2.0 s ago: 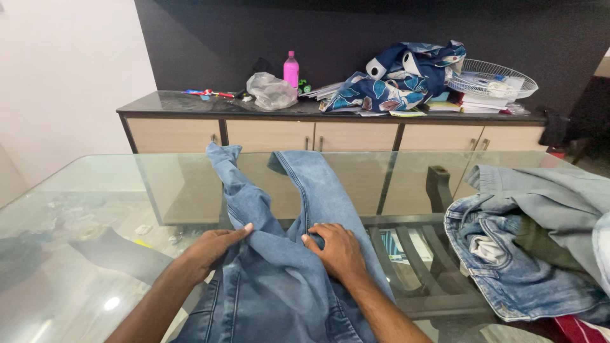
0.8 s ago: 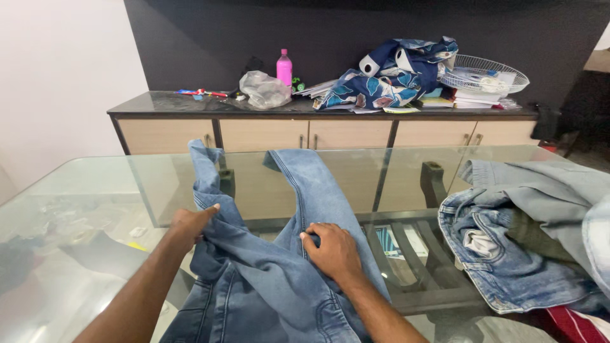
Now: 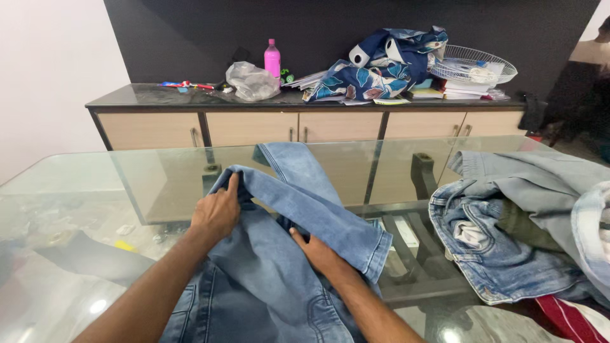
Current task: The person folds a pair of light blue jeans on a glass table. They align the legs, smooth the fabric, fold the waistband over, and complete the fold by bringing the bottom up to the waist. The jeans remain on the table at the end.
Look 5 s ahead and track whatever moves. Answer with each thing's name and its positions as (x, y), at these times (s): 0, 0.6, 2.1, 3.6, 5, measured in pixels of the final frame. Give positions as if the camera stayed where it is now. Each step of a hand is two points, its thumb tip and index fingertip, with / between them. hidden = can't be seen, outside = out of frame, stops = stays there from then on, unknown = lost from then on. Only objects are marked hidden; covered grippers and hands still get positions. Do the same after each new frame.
light blue jeans: (276, 243) (280, 256) (272, 254) (277, 271) (273, 278)
left hand: (237, 204)/(233, 180) (304, 223)/(318, 211) (178, 234)/(171, 244) outside (182, 316)/(208, 297)
right hand: (293, 231)/(306, 214) (301, 242)/(311, 219) (307, 235)/(307, 223) (316, 260)/(314, 255) (363, 286)/(367, 248)

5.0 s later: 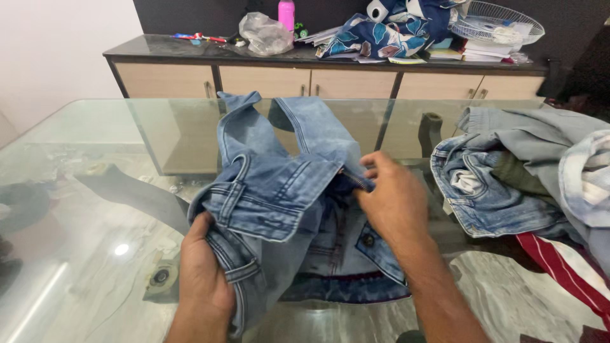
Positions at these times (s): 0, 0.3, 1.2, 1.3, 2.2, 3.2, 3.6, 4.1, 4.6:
light blue jeans: (286, 186) (291, 192) (287, 191) (286, 191) (295, 193) (291, 184) (281, 177) (299, 172) (266, 169)
left hand: (213, 209)/(232, 198) (221, 225)/(209, 216) (198, 230)/(204, 224) (192, 222)/(195, 212) (262, 271)/(256, 269) (263, 252)/(271, 230) (200, 201)/(197, 190) (279, 248)/(279, 234) (211, 229)/(200, 215)
right hand: (361, 197)/(367, 167) (333, 233)/(338, 215) (303, 215)/(329, 173) (286, 213)/(306, 194) (260, 279)/(259, 267) (285, 258)/(288, 227) (320, 225)/(332, 187) (319, 247)/(312, 202) (312, 211)/(321, 185)

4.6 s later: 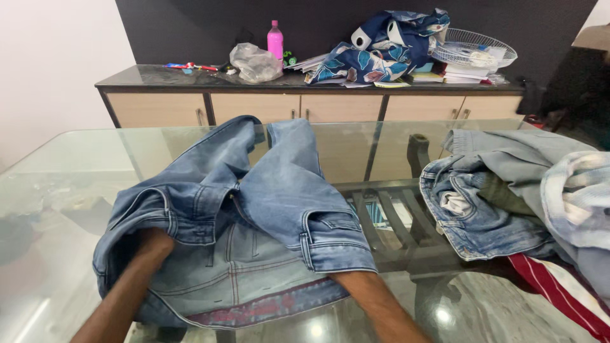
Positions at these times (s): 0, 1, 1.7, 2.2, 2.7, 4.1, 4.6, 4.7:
light blue jeans: (257, 195) (276, 197) (272, 191) (267, 197) (270, 192) (268, 205) stops
left hand: (202, 257)/(191, 242) (206, 247)/(199, 230) (254, 235)/(229, 203) (249, 234)/(234, 201) (218, 311)/(218, 223) (156, 284)/(156, 248) (167, 286)/(163, 258) (164, 289)/(161, 259)
right hand: (303, 237)/(311, 210) (335, 223)/(345, 201) (327, 210)/(314, 203) (296, 223)/(304, 196) (300, 251)/(310, 226) (241, 294)/(246, 285) (259, 255)/(264, 250) (261, 254)/(266, 251)

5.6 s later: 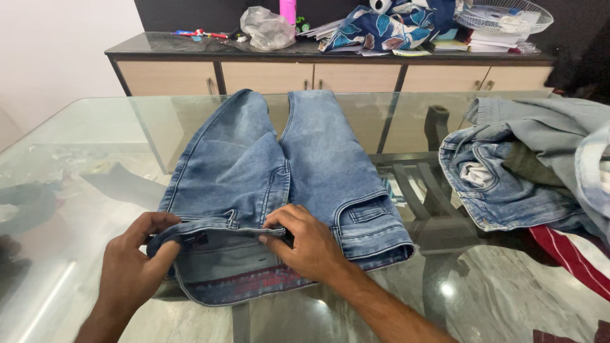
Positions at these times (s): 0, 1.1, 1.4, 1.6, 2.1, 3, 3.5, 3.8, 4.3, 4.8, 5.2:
left hand: (171, 241)/(172, 219) (181, 230)/(182, 216) (180, 229)/(182, 214) (180, 230)/(181, 214) (177, 228)/(178, 213) (176, 234)/(176, 213) (180, 235)/(176, 208) (177, 234)/(174, 210) (168, 251)/(171, 220) (150, 272)/(164, 246) (213, 248)/(198, 228)
right hand: (261, 240)/(267, 226) (258, 235)/(265, 224) (259, 235)/(266, 226) (260, 236)/(265, 225) (259, 237)/(265, 228) (260, 238)/(264, 227) (260, 238)/(264, 228) (259, 239)/(265, 228) (263, 234)/(264, 219) (260, 248)/(268, 241) (287, 212)/(287, 190)

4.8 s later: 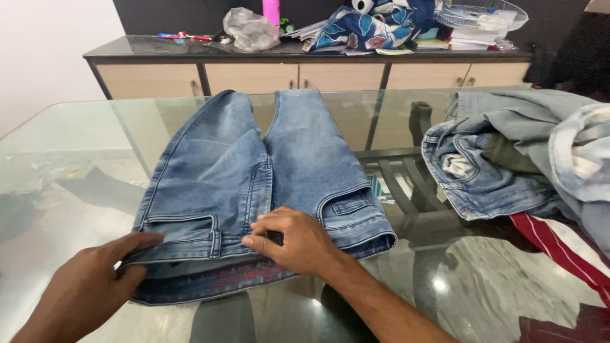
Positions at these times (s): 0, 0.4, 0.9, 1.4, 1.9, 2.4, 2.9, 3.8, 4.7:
left hand: (133, 276)/(148, 249) (198, 248)/(183, 229) (241, 240)/(222, 203) (241, 239)/(223, 203) (243, 239)/(224, 204) (240, 235)/(225, 201) (252, 214)/(239, 206) (263, 212)/(253, 199) (265, 215)/(255, 199)
right hand: (246, 246)/(255, 239) (273, 209)/(273, 187) (278, 221)/(289, 197) (278, 224)/(290, 197) (281, 224)/(292, 196) (280, 221)/(291, 194) (288, 204)/(302, 210) (284, 215)/(275, 199) (283, 216)/(276, 200)

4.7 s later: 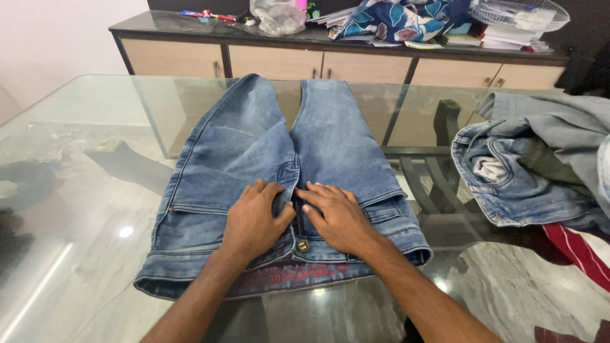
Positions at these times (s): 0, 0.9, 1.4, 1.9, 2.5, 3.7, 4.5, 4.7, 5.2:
left hand: (289, 205)/(280, 188) (288, 205)/(280, 187) (289, 205)/(280, 187) (292, 203)/(281, 186) (293, 202)/(282, 184) (291, 201)/(284, 184) (297, 205)/(286, 190) (292, 190)/(282, 183) (293, 191)/(275, 161)
right hand: (307, 208)/(300, 190) (306, 209)/(300, 190) (306, 208)/(300, 191) (300, 212)/(301, 189) (301, 209)/(303, 186) (299, 208)/(301, 185) (306, 209)/(319, 219) (312, 188)/(316, 191) (302, 191)/(311, 171)

